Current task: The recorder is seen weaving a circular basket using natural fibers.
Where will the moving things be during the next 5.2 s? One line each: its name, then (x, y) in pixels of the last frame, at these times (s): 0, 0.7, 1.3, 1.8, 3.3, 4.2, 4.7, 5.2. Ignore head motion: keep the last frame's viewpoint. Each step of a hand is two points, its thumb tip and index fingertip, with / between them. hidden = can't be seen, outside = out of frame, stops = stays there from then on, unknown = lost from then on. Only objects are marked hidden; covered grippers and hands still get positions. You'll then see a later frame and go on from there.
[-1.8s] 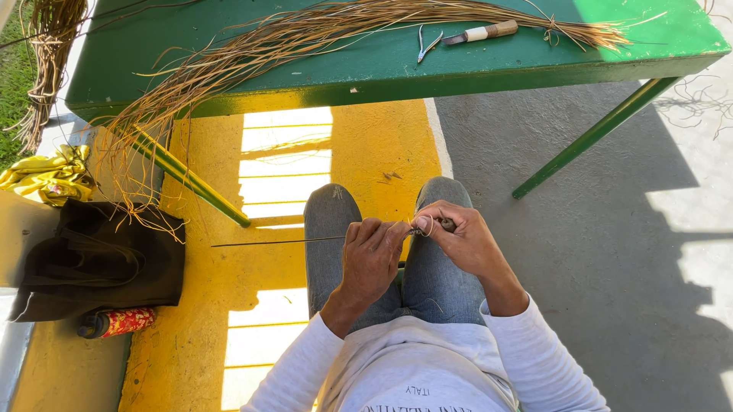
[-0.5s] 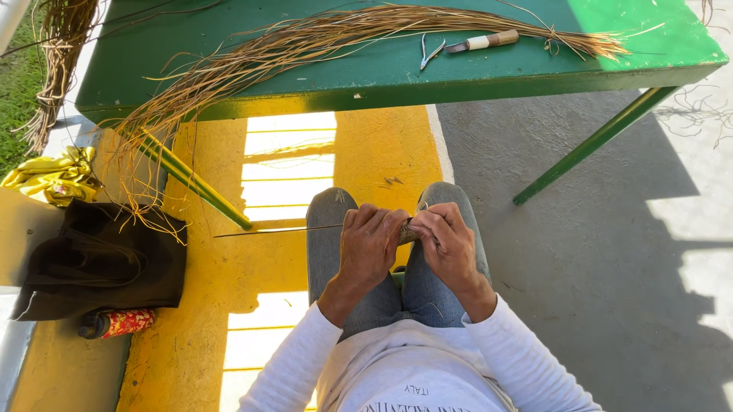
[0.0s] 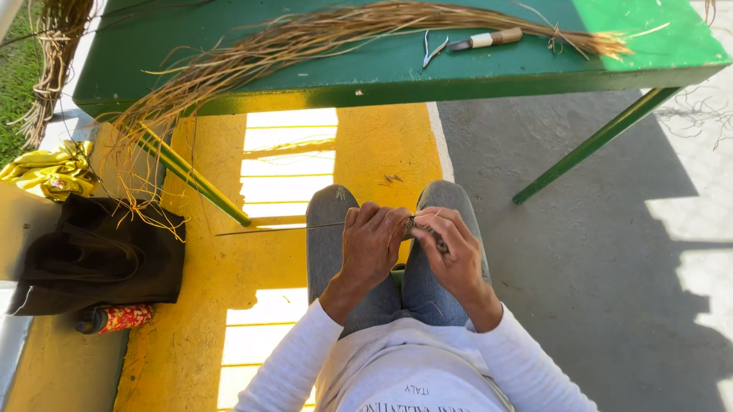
round woven basket base: (408, 230) (415, 228) (417, 227) (418, 229) (418, 231) (426, 228) stops
blue-handled awl: (441, 244) (459, 218) (460, 220) (460, 223) hidden (465, 244) (464, 221) (468, 225)
left hand: (406, 222)/(406, 212) (412, 224)/(410, 217) (415, 227)/(413, 219) (415, 229)/(414, 220) (422, 219)/(421, 211) (427, 225)/(427, 219) (433, 229)/(426, 218) (422, 229)/(426, 211)
right hand: (419, 226)/(424, 215) (435, 204)/(432, 195) (433, 210)/(433, 199) (434, 212)/(431, 208) (429, 221)/(433, 216) (448, 212)/(450, 212) (441, 207)/(438, 192) (441, 213)/(437, 202)

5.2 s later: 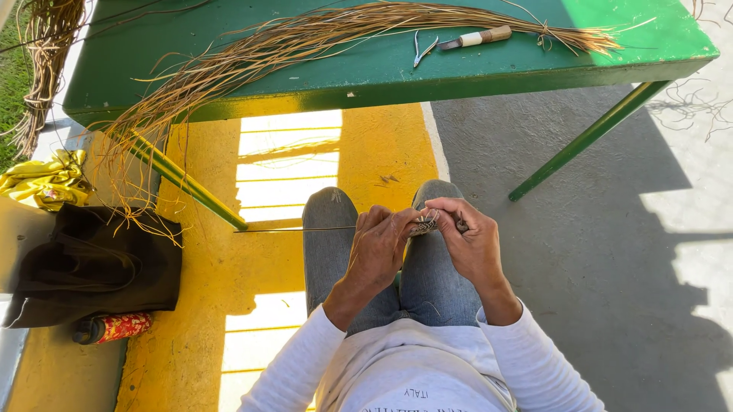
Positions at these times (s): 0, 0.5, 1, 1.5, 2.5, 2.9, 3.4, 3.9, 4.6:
blue-handled awl: (460, 225) (461, 227) (457, 232) (455, 236) (450, 247) (449, 237) (466, 235) (459, 223) (462, 233)
left hand: (415, 230)/(419, 213) (417, 238)/(424, 214) (418, 243)/(418, 231) (418, 239)/(416, 230) (419, 219)/(415, 215) (416, 218)/(413, 215) (420, 228)/(416, 222) stops
right hand: (434, 214)/(430, 203) (434, 221)/(426, 217) (429, 226)/(424, 228) (432, 230)/(428, 228) (427, 227)/(432, 221) (427, 222)/(432, 216) (438, 225)/(444, 221) (431, 211)/(431, 197) (432, 230)/(426, 216)

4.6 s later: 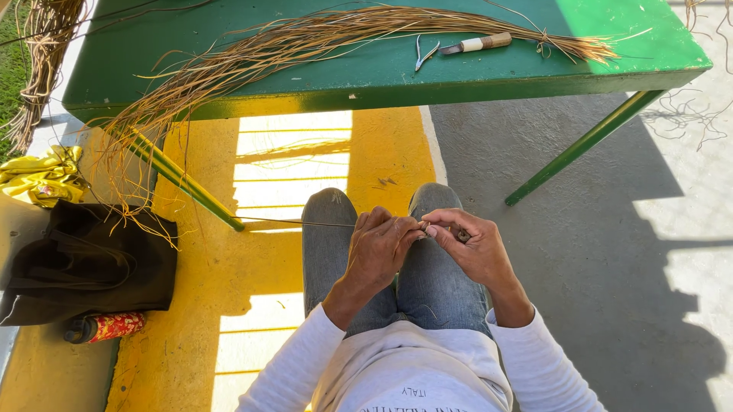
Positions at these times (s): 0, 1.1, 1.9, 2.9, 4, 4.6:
left hand: (422, 237)/(417, 225) (415, 239)/(419, 222) (421, 247)/(425, 227) (413, 216)/(417, 192) (415, 219)/(411, 213) (415, 217)/(407, 213)
right hand: (432, 232)/(426, 218) (437, 228)/(429, 223) (434, 228)/(430, 231) (424, 219)/(428, 209) (431, 213)/(433, 207) (421, 219)/(420, 208)

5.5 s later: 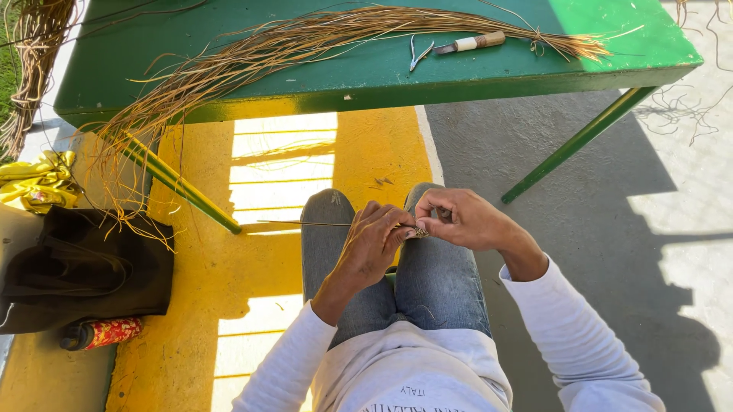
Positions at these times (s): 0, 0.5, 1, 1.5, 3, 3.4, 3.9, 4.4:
round woven basket base: (416, 229) (397, 216) (405, 217) (410, 220) (395, 242) (383, 256) stops
blue-handled awl: hidden (464, 244) (438, 253) (428, 262) (382, 296) (357, 318) stops
knife with white-taped wooden handle: (470, 44) (470, 44) (470, 44) (470, 44) (470, 44) (468, 40) (471, 26) outside
left hand: (415, 230)/(411, 223) (391, 200)/(388, 196) (402, 211)/(404, 201) (407, 221)/(408, 211) (379, 254)/(384, 243) (358, 290)/(370, 281) (355, 297)/(369, 287) (361, 293)/(374, 282)
right hand: (420, 222)/(423, 218) (447, 218)/(447, 215) (437, 248)/(435, 220) (429, 243)/(419, 224) (435, 263)/(426, 255) (481, 52)/(471, 44) (463, 37)/(470, 24) outside

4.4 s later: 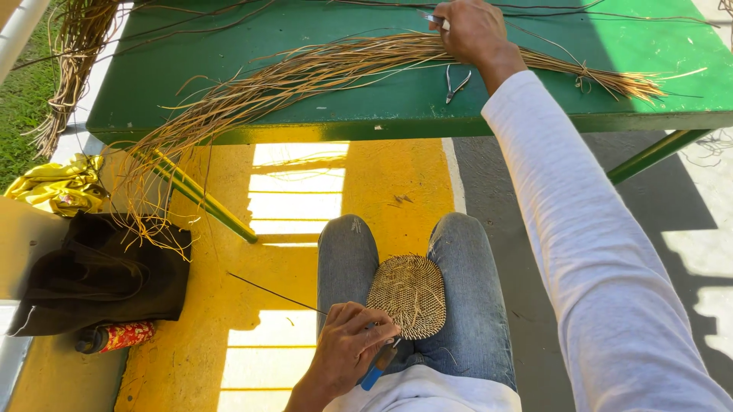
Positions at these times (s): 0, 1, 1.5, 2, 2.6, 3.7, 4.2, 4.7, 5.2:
knife with white-taped wooden handle: (444, 23) (481, 28) (514, 34) (601, 16) (513, 47) (490, 154) (710, 179) (608, 248) (511, 312)
single long tan fiber strand: hidden (411, 32) (441, 37) (432, 0) (452, 62) (466, 143) (487, 112) (466, 177) (444, 247)
left hand: (383, 338)/(397, 329) (398, 338)/(398, 316) (350, 100)/(340, 69) (327, 74)/(327, 62) (443, 68)/(442, 5) (428, 158)/(415, 151) (335, 86)/(338, 84) (346, 73)/(337, 64) (437, 235)/(444, 236)
right hand: (441, 27)/(435, 20) (462, 21)/(461, 21) (485, 36)/(487, 23) outside (470, 67)/(463, 57) (458, 161)/(458, 141) (670, 160)/(667, 159) outside (470, 293)/(466, 291)

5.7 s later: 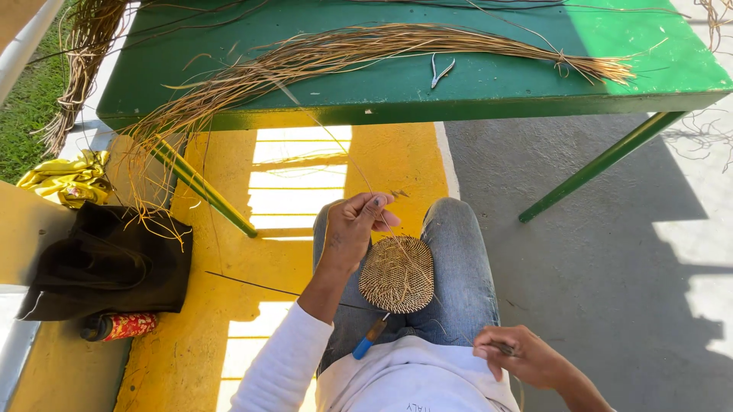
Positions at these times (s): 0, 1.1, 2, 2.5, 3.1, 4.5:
knife with white-taped wooden handle: (502, 348) (481, 227) (597, 276) (560, 267) (490, 266) (482, 260)
single long tan fiber strand: (370, 189) (434, 280) (355, 245) (481, 244) (438, 256) (446, 284)
left hand: (380, 196)/(391, 197) (438, 287)/(449, 293) (88, 209)/(108, 206) (93, 242)/(41, 256) (435, 261)/(436, 264) (440, 279)/(444, 296)
right hand: (479, 351)/(477, 354) (456, 220)/(442, 217) (569, 273)/(567, 277) (531, 270)/(524, 275) (502, 240)/(466, 247) (484, 264)/(482, 249)

